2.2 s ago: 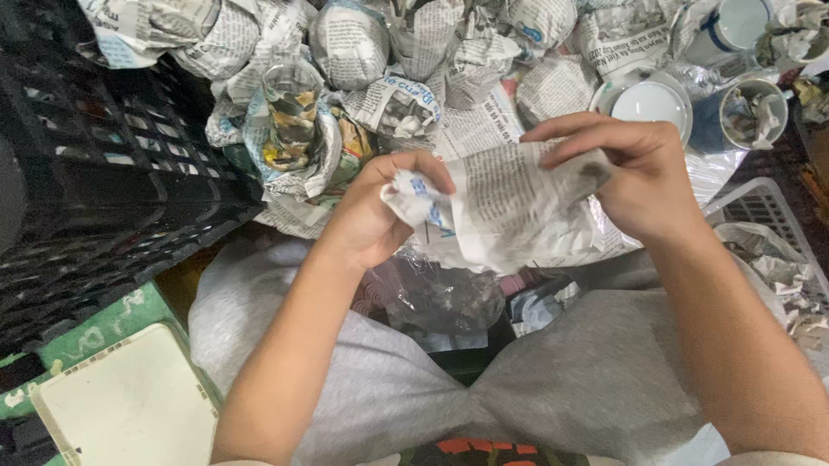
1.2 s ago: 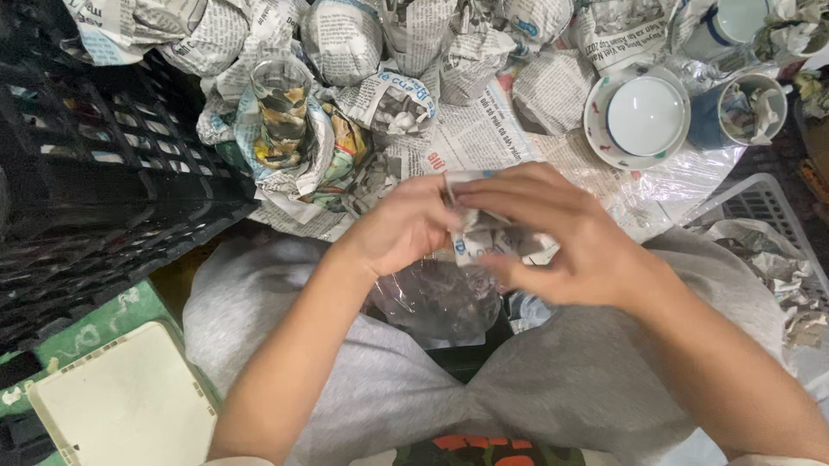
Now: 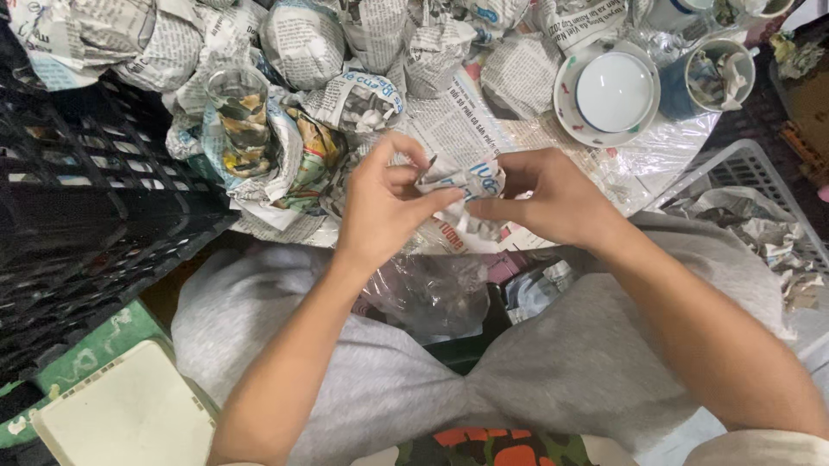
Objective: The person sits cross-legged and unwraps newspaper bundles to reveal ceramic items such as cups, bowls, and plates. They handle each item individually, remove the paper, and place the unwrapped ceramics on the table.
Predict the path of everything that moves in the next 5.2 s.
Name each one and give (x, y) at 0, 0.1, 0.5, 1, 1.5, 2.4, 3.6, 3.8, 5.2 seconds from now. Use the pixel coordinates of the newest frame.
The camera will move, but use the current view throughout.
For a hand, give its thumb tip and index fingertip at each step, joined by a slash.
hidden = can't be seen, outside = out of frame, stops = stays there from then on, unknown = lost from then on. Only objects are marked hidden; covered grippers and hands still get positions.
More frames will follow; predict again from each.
newspaper sheet with blue lettering: (464, 194) (468, 202) (475, 193) (528, 222) (704, 263) hidden hidden hidden hidden
newspaper wrapper with blue stripe: (359, 101) (359, 101) (359, 101) (359, 101) (359, 101) (359, 101) (368, 69) (396, 40) (453, 140)
left hand: (454, 196)/(441, 166) (455, 201)/(427, 156) (448, 206)/(464, 169) (481, 231)/(512, 219) (496, 238)/(515, 221) (458, 185)/(470, 162) (410, 170)/(382, 157) (410, 167)/(362, 119) (435, 151)/(438, 127)
right hand: (479, 214)/(478, 198) (481, 220)/(473, 196) (505, 196)/(485, 167) (535, 230)/(530, 209) (704, 269)/(706, 256) (614, 142)/(616, 128) (425, 81)/(411, 60) (461, 42)/(463, 29) (529, 178)/(528, 123)

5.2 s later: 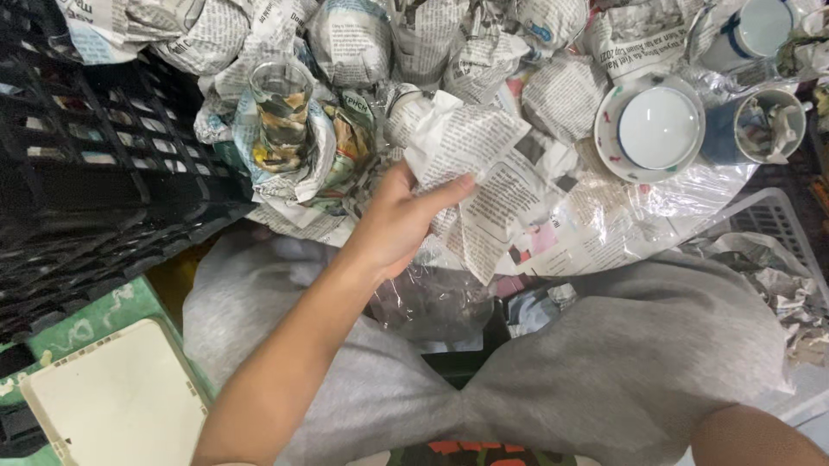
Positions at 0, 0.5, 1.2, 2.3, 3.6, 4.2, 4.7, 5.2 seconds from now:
newspaper wrapper with blue stripe: (482, 175) (489, 198) (469, 171) (540, 144) (412, 152) (434, 179) (459, 177) (490, 194)
small white saucer: hidden hidden hidden (496, 216) (524, 139) (522, 176) hidden hidden
left hand: (464, 186)/(467, 159) (470, 200)/(474, 176) (425, 152)/(464, 161) (490, 222)/(495, 178) (406, 148)/(393, 112) (412, 161)/(417, 136) (434, 171)/(445, 150) (459, 191)/(466, 155)
right hand: (558, 228)/(563, 171) (552, 262)/(553, 189) (490, 244)/(485, 219) (596, 108)/(599, 119) (563, 136)/(549, 148) (524, 164)/(528, 170) (519, 179)/(515, 131) (531, 169)/(521, 140)

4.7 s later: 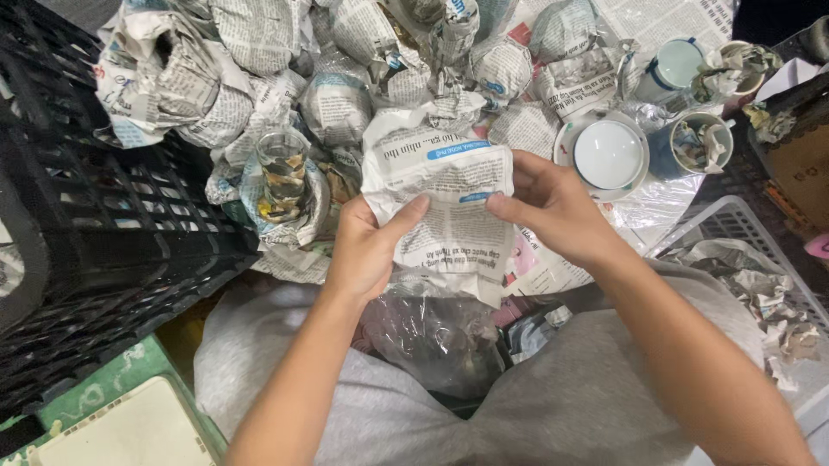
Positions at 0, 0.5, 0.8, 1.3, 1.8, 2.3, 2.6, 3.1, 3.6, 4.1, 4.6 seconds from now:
newspaper wrapper with blue stripe: (443, 207) (471, 219) (492, 210) (504, 255) (471, 200) (471, 192) (463, 167) (479, 190) (481, 245) (476, 206) (467, 206)
left hand: (421, 204)/(428, 185) (443, 219)/(446, 188) (445, 223)/(451, 218) (416, 226)/(450, 209) (450, 208)/(446, 181) (440, 186)/(404, 137) (426, 188)/(379, 116) (454, 223)/(442, 186) (473, 259)/(473, 245) (446, 202)/(466, 198) (459, 222)/(468, 204)
right hand: (493, 204)/(486, 164) (502, 194)/(492, 172) (526, 209)/(518, 165) (542, 214)/(524, 224) (516, 186)/(508, 169) (488, 200)/(477, 177) (493, 199)/(482, 136) (518, 195)/(518, 176) (513, 212)/(505, 172) (496, 232)/(484, 209) (509, 236)/(482, 220)

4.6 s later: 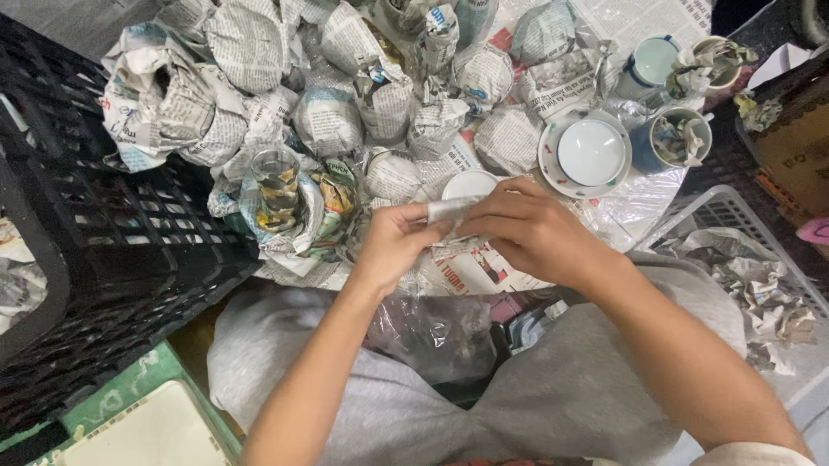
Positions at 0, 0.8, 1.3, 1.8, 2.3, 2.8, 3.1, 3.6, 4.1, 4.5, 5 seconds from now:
newspaper wrapper with blue stripe: (451, 215) (477, 220) (473, 222) (503, 222) (728, 267) hidden hidden hidden hidden hidden hidden
small white saucer: (468, 190) (468, 190) (468, 190) (468, 190) (486, 197) (559, 180) (589, 157) (596, 155) (601, 150) stops
crumpled newspaper cup wrapper: (392, 176) (392, 176) (392, 176) (392, 176) (392, 176) (392, 176) (392, 176) (392, 176) (392, 176) (393, 173) (418, 180)
left hand: (446, 229)/(454, 212) (463, 239)/(470, 231) (454, 250)/(463, 223) (480, 242)/(487, 214) (464, 225)/(452, 185) (524, 179)/(515, 143) (560, 151)/(558, 131) (565, 158)/(557, 129) (416, 216)/(412, 178) (397, 215)/(379, 165) (412, 207)/(401, 156)
right hand: (488, 243)/(461, 230) (488, 218)/(492, 198) (476, 238)/(487, 204) (508, 214)/(503, 201) (733, 273)/(730, 287) (631, 316)/(634, 311) (639, 313)/(649, 315) (665, 226)/(662, 209) (454, 243)/(451, 207) (408, 189)/(422, 168) (427, 178)/(423, 177)

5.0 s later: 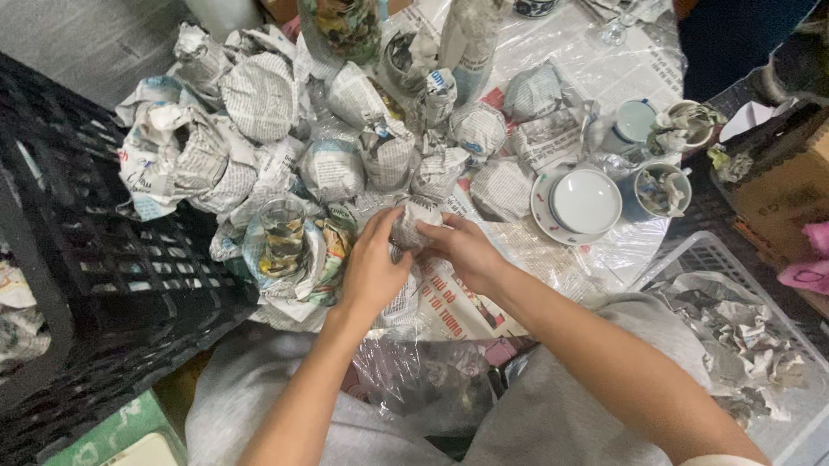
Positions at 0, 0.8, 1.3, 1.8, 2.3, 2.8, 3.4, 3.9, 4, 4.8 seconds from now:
crumpled newspaper cup wrapper: (414, 225) (417, 246) (433, 247) (435, 250) (447, 269) (445, 269) (436, 226) (432, 217) (430, 222) (438, 231)
left hand: (408, 251)/(398, 204) (404, 227)/(422, 222) (403, 226)/(426, 215) (407, 228)/(432, 221) (420, 234)/(453, 247) (441, 260)/(434, 242) (414, 245)/(411, 223) (402, 228)/(402, 213) (402, 228)/(396, 214) (408, 227)/(426, 229)
right hand: (422, 224)/(418, 222) (444, 277)/(433, 259) (446, 261)/(444, 235) (442, 259)/(443, 246) (471, 223)/(463, 228) (457, 213)/(444, 214) (474, 214)/(465, 200) (470, 219)/(479, 188) (458, 230)/(456, 216) (449, 246)/(452, 227)

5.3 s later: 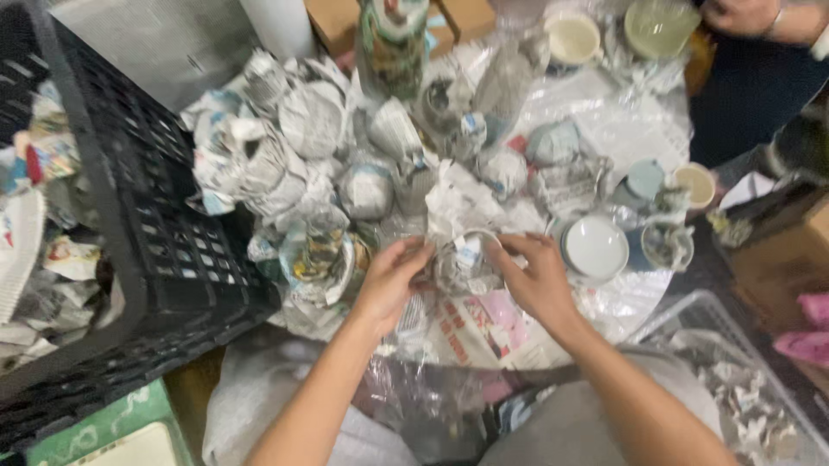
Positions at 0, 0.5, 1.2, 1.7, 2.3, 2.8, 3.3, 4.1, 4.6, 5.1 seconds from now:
crumpled newspaper cup wrapper: (460, 233) (454, 254) (452, 254) (471, 253) (471, 266) (486, 275) (481, 294) (500, 328) (494, 344) (479, 270)
small cream ceramic cup: (474, 256) (491, 238) (489, 275) (489, 275) (489, 275) (489, 275) (489, 275) (489, 275) (489, 275) hidden
left hand: (425, 250)/(428, 243) (429, 255)/(421, 230) (414, 274)/(418, 227) (428, 259)/(428, 226) (421, 265)/(426, 246) (440, 291)/(443, 239) (434, 306)/(450, 243) (396, 343)/(442, 310) (455, 351)/(480, 326) (453, 296)/(460, 251)
right hand: (492, 250)/(493, 244) (511, 236)/(513, 232) (512, 231)/(487, 238) (490, 269)/(489, 251) (510, 264)/(503, 253) (525, 265)/(516, 256) (535, 287)/(507, 246) (528, 284)/(511, 258) (529, 282)/(522, 287) (485, 308)/(492, 261)

